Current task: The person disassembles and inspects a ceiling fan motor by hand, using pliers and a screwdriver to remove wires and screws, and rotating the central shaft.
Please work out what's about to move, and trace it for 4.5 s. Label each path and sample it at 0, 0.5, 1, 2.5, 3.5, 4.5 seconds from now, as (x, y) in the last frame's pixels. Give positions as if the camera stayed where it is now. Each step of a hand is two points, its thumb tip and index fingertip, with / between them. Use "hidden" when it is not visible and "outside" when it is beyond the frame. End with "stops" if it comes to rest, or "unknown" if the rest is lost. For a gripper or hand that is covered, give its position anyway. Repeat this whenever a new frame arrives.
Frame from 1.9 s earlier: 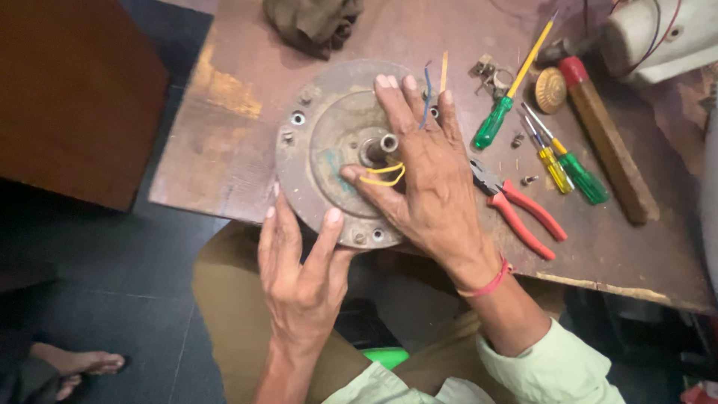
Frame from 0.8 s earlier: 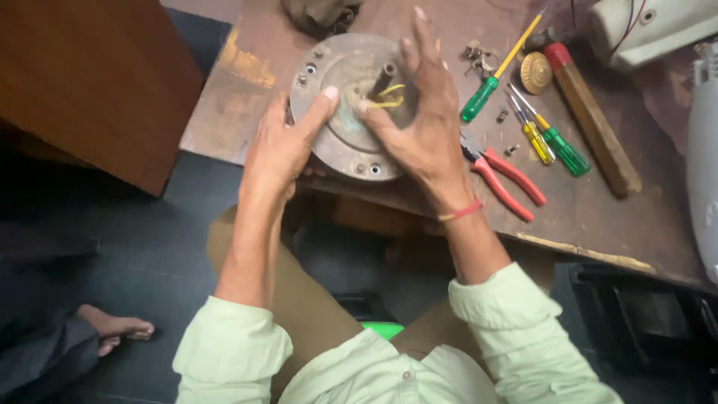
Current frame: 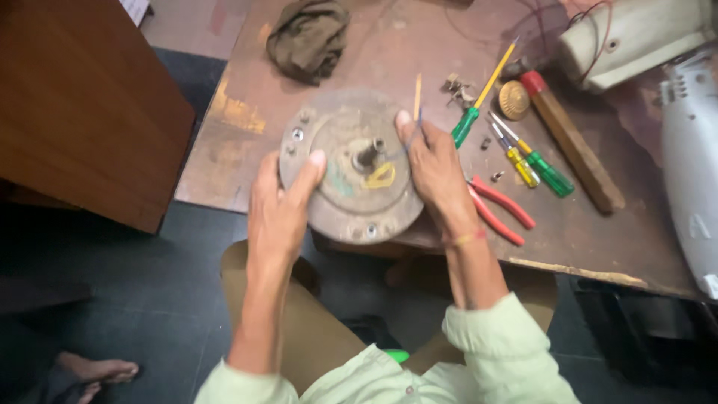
round gray ceiling fan motor: (355, 165) (356, 188) (345, 133) (336, 142) (323, 156) (342, 117)
crumpled olive-brown cloth: (307, 40) (307, 40) (307, 40) (307, 40) (319, 54) hidden
left hand: (318, 152)/(301, 147) (305, 182)/(317, 196) (294, 110)/(296, 161) (276, 127)/(269, 137) (261, 144)/(269, 146) (278, 105)/(279, 108)
right hand: (401, 114)/(401, 138) (397, 126)/(404, 145) (393, 83)/(390, 88) (394, 121)/(393, 93) (341, 76)/(318, 61) (423, 102)/(408, 77)

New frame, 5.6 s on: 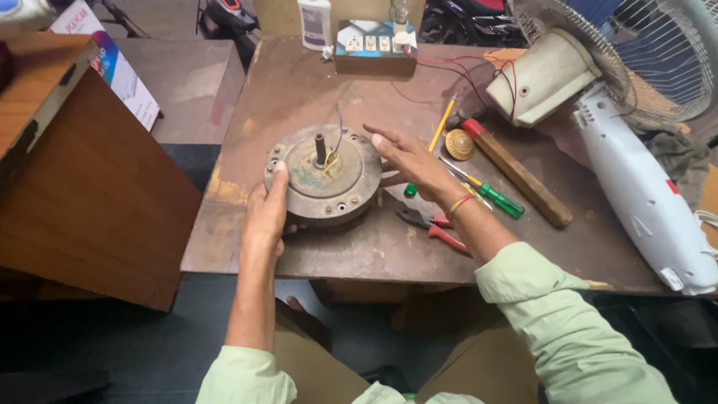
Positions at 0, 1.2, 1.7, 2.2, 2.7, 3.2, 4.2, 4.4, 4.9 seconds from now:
round gray ceiling fan motor: (323, 174) (312, 177) (312, 177) (313, 179) (310, 182) (311, 184) (318, 178) (317, 178) (314, 183)
small metal screw: hidden (442, 203) (347, 209) hidden hidden hidden hidden hidden hidden
left hand: (279, 164)/(286, 181) (289, 192)/(272, 176) (289, 192)/(267, 173) (290, 195)/(266, 176) (293, 197)/(251, 175) (292, 197)/(255, 175) (298, 194)/(261, 173) (295, 195)/(258, 173) (292, 217)/(256, 177)
right hand: (376, 145)/(365, 130) (442, 204)/(437, 193) (359, 213)/(341, 204) (349, 222)/(347, 216) (356, 211)/(341, 214) (354, 209)/(348, 206) (349, 222)/(343, 216) (350, 222)/(347, 216) (361, 217)/(341, 217)

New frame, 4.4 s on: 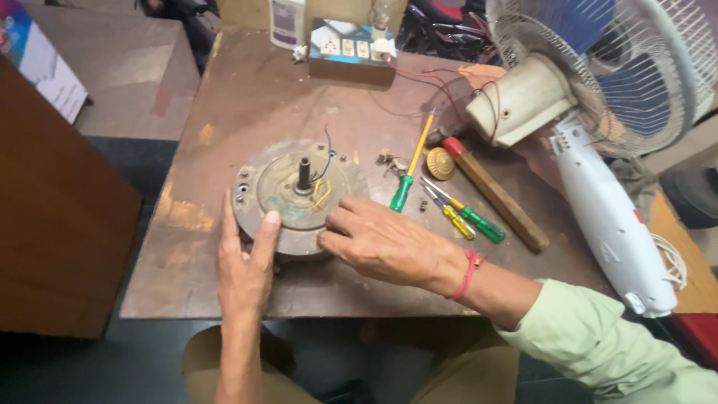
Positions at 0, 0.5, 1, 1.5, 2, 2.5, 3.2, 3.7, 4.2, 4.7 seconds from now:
left hand: (274, 219)/(228, 190) (272, 244)/(226, 195) (275, 242)/(223, 194) (275, 248)/(223, 194) (276, 248)/(220, 194) (282, 258)/(226, 191) (290, 266)/(225, 197) (284, 261)/(223, 194) (298, 256)/(224, 191) (285, 258)/(227, 190)
right hand: (340, 252)/(336, 246) (351, 245)/(328, 245) (341, 251)/(333, 247) (338, 252)/(331, 246) (342, 243)/(329, 234) (348, 239)/(337, 232) (345, 248)/(333, 240) (400, 212)/(394, 202) (382, 220)/(370, 208) (387, 222)/(374, 207)

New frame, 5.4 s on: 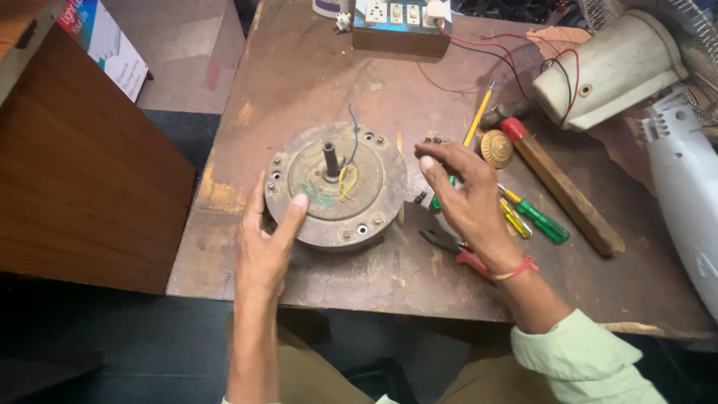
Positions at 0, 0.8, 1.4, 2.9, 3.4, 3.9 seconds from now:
left hand: (302, 203)/(274, 172) (313, 213)/(275, 172) (308, 210)/(275, 178) (287, 209)/(274, 178) (290, 206)/(275, 180) (289, 224)/(275, 185)
right hand: (424, 167)/(421, 153) (405, 164)/(402, 145) (404, 173)/(407, 151) (409, 181)/(407, 158) (420, 188)/(418, 168) (411, 177)/(416, 160)

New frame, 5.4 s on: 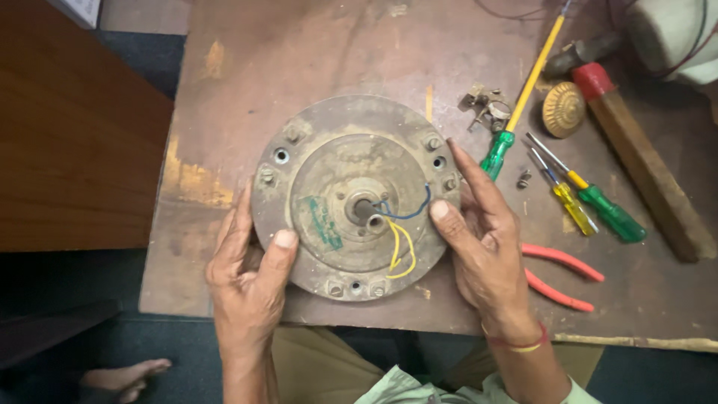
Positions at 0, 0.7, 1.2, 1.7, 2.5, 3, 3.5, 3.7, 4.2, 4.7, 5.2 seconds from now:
round gray ceiling fan motor: (355, 199) (361, 202) (362, 202) (360, 207) (349, 207) (347, 190) (361, 196) (360, 199) (352, 210) (338, 244) (338, 240)
left hand: (289, 235)/(255, 183) (296, 258)/(259, 186) (289, 231)/(262, 179) (291, 259)/(258, 186) (272, 227)/(248, 174) (270, 214)/(245, 163) (284, 223)/(253, 172) (276, 233)/(248, 170) (295, 257)/(249, 175) (248, 245)/(255, 174) (233, 250)/(242, 173)
right hand: (432, 210)/(453, 146) (429, 227)/(463, 151) (421, 247)/(472, 156) (431, 235)/(466, 159) (426, 234)/(454, 161) (422, 219)/(446, 148) (435, 215)/(457, 147) (445, 195)/(458, 142) (417, 295)/(408, 283) (404, 295)/(372, 303) (402, 281)/(377, 287)

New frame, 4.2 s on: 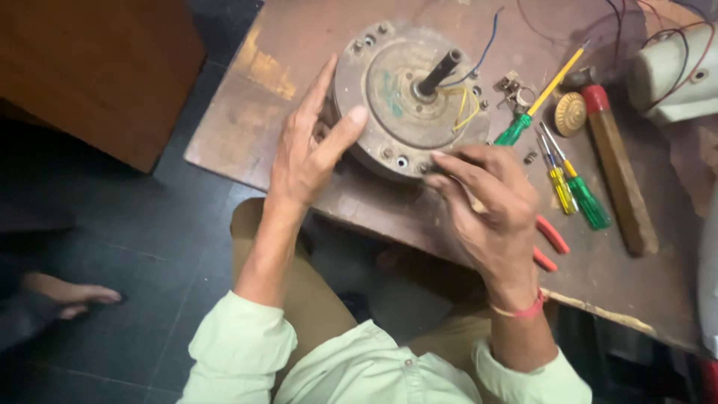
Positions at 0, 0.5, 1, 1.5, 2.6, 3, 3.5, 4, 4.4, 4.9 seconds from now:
round gray ceiling fan motor: (411, 101) (403, 111) (406, 105) (403, 97) (414, 98) (399, 97) (396, 94) (406, 95) stops
small yellow-handled screwdriver: (559, 184) (559, 184) (559, 184) (559, 184) (559, 184) (559, 184) (557, 160) (520, 198) (440, 174) (416, 170)
left hand: (361, 118)/(330, 57) (334, 90)/(337, 55) (326, 86)/(330, 49) (362, 117)/(330, 55) (350, 129)/(327, 71) (352, 117)/(334, 64) (352, 117)/(331, 64) (355, 124)/(323, 58) (357, 122)/(329, 55) (359, 125)/(330, 61)
right hand: (444, 176)/(448, 152) (439, 166)/(419, 158) (440, 157)/(424, 150) (438, 144)/(429, 129) (405, 184)/(415, 165) (571, 179)/(581, 169) (563, 182)/(581, 179) (560, 211)/(566, 190) (483, 198)/(471, 174) (439, 188)/(443, 165)

